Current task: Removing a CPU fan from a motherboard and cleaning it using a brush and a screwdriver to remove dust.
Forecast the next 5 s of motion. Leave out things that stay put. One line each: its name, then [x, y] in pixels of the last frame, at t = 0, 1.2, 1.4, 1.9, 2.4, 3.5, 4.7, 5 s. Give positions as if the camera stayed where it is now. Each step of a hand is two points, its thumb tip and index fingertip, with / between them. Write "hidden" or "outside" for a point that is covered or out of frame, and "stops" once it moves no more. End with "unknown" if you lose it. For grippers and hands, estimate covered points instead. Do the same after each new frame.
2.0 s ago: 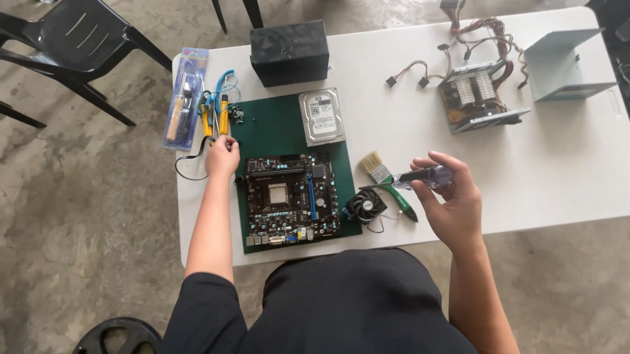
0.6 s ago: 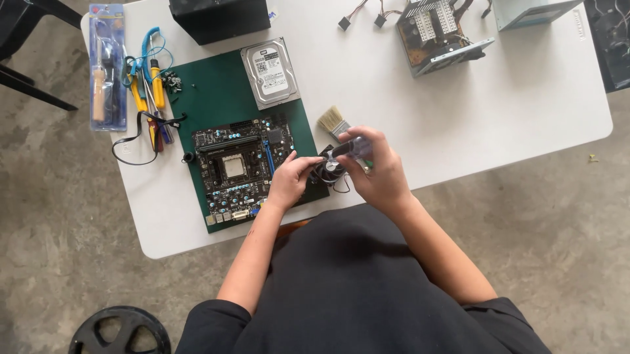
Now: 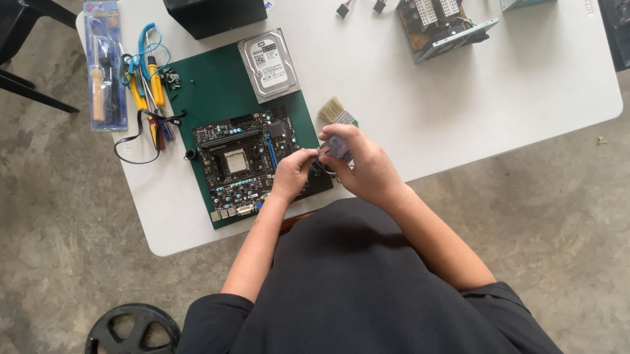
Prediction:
clear-handled screwdriver: [333, 149] [314, 149] [315, 148] [323, 150] [334, 147] hidden [317, 158] [317, 164]
black CPU fan: [326, 162] [330, 157] [332, 156] [332, 163] [327, 165] hidden [321, 142] [322, 143]
left hand: [314, 156]/[320, 153] [321, 154]/[305, 147] [321, 167]/[308, 143] [333, 174]/[314, 153] [339, 177]/[314, 150] [318, 159]/[320, 151] [338, 168]/[313, 140] [326, 170]/[306, 137]
right hand: [319, 157]/[323, 131] [304, 159]/[311, 136] [305, 157]/[312, 135] [309, 158]/[321, 136] [327, 150]/[326, 133] [318, 162]/[312, 169] [302, 170]/[301, 141] [298, 175]/[299, 149]

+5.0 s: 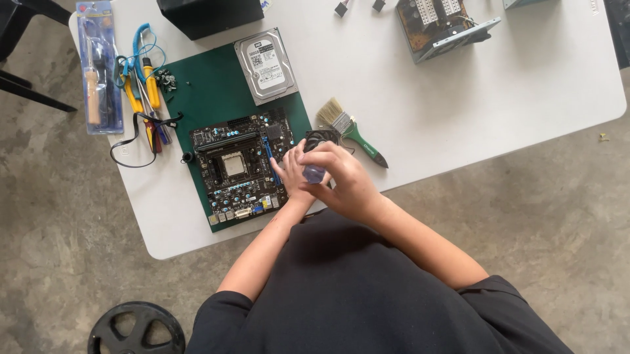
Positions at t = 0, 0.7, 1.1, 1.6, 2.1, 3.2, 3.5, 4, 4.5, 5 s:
clear-handled screwdriver: [314, 173] [305, 171] [314, 152] [308, 145] [315, 145] [305, 127] [294, 138] [297, 140] [291, 143] [310, 144]
black CPU fan: [321, 146] [324, 152] [326, 156] [320, 161] [315, 165] [322, 165] stops
left hand: [325, 172]/[304, 140] [321, 175]/[310, 140] [326, 176]/[308, 150] [319, 179]/[296, 140] [317, 181]/[305, 145] [303, 157]/[301, 135] [300, 145]/[297, 128] [308, 145]/[293, 137] [299, 148]/[294, 130] [322, 144]/[303, 147]
right hand: [295, 184]/[295, 158] [291, 184]/[284, 157] [304, 164]/[295, 137] [299, 156]/[288, 133] [310, 149]/[296, 141] [308, 109]/[285, 121] [295, 118]/[277, 131] [284, 145]/[289, 122] [293, 153]/[271, 114] [291, 158]/[308, 128]

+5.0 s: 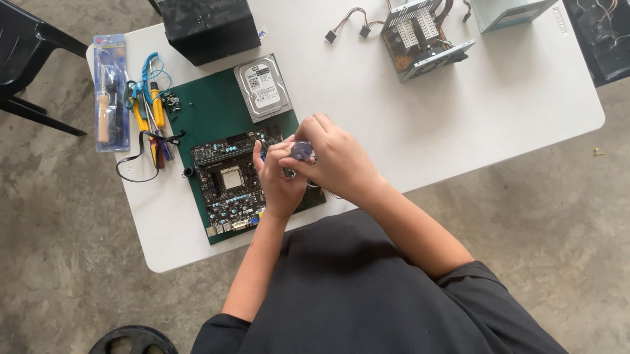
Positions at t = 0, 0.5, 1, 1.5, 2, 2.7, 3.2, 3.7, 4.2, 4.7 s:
clear-handled screwdriver: [300, 152] [297, 151] [295, 150] [291, 155] [287, 160] [287, 155] [290, 153] [303, 143] [329, 141] [326, 145]
left hand: [313, 155]/[296, 158] [301, 153]/[294, 150] [312, 154]/[293, 134] [310, 155]/[299, 144] [311, 157]/[299, 144] [311, 157]/[297, 144] [311, 155]/[299, 145] [315, 155]/[302, 137] [289, 161]/[295, 143] [257, 150]/[263, 150]
right hand: [283, 166]/[298, 139] [305, 154]/[273, 152] [297, 152]/[289, 140] [289, 150]/[287, 145] [308, 155]/[278, 140] [281, 177]/[292, 136] [276, 178]/[292, 129] [283, 164]/[298, 114] [310, 148]/[321, 125] [317, 150]/[334, 123]

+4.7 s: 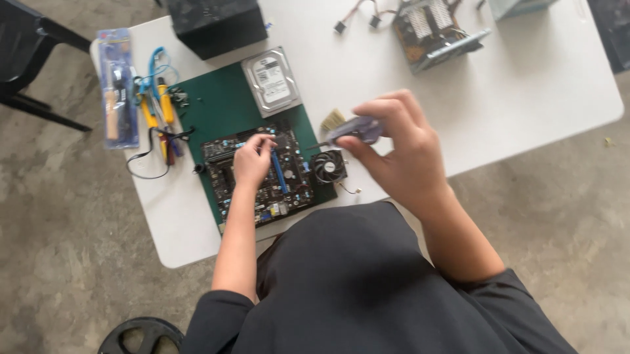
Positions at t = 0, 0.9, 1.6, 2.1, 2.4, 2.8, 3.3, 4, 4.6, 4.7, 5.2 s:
clear-handled screwdriver: [348, 132] [353, 160] [342, 170] [328, 190] [326, 192] [327, 192] [329, 191] [330, 194] [332, 196] [331, 198] [328, 205]
left hand: [268, 140]/[274, 140] [303, 175]/[309, 156] [320, 180]/[328, 179] [314, 184]/[320, 181] [315, 187]/[317, 183] [312, 219]/[311, 172] [335, 199]/[333, 179] [338, 193]/[332, 174] [334, 203]/[338, 174] [330, 200]/[334, 182] [347, 210]/[346, 177]
right hand: [339, 137]/[357, 109] [353, 163]/[369, 142] [331, 175]/[341, 155] [318, 198]/[307, 183] [318, 202]/[305, 190] [318, 189]/[294, 178] [317, 209]/[319, 176] [333, 205]/[310, 186] [336, 193]/[316, 186] [345, 194]/[320, 194] [336, 203]/[320, 194]

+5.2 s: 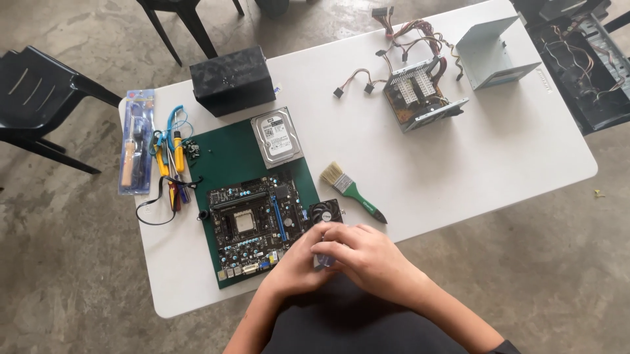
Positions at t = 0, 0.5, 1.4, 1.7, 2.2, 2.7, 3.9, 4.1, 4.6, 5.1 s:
clear-handled screwdriver: [324, 259] [327, 253] [313, 238] [303, 251] [325, 231] [334, 219] [318, 240] [301, 246] [394, 198] [424, 185]
left hand: [342, 264]/[341, 232] [342, 249]/[329, 241] [325, 251]/[330, 223] [332, 251]/[330, 227] [321, 245]/[325, 219] [330, 243]/[331, 212] [278, 207]/[284, 202] [212, 164]/[214, 164] [252, 198]/[249, 186] [327, 238]/[329, 197]
right hand: [331, 257]/[316, 249] [321, 282]/[327, 251] [327, 252]/[318, 217] [325, 271]/[305, 243] [332, 242]/[325, 217] [334, 234]/[336, 200] [375, 236]/[391, 212] [371, 236]/[388, 216] [460, 194]/[456, 198] [450, 198]/[445, 205]

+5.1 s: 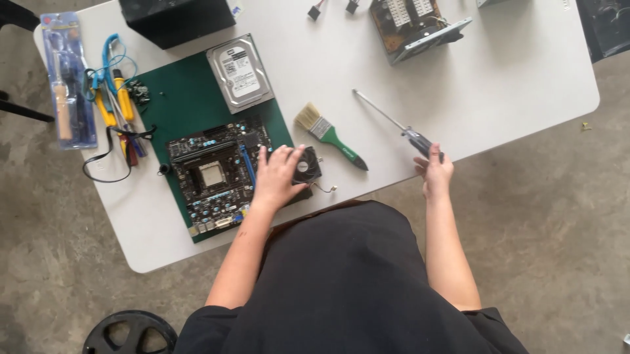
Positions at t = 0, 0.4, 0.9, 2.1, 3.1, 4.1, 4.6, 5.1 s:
clear-handled screwdriver: [407, 132] [434, 125] stops
black CPU fan: [302, 166] [286, 146] [331, 156] [380, 133] [382, 139] [372, 135] [371, 134] [366, 135]
green-handled paintbrush: [328, 133] [328, 133] [341, 133] [443, 156] [458, 136] [432, 139] [409, 165] [419, 141]
left hand: [303, 188]/[303, 145] [267, 156]/[271, 132] [300, 148]/[318, 128] [355, 124]/[379, 109] [358, 131]/[381, 117] [351, 130]/[368, 113] [350, 130]/[370, 115] [344, 129]/[365, 113]
right hand: [436, 141]/[430, 149] [405, 154]/[421, 137] [368, 160]/[374, 147] [438, 171]/[435, 161] [452, 152]/[451, 150] [422, 187]/[416, 178] [413, 182]/[410, 183] [420, 157]/[415, 154]

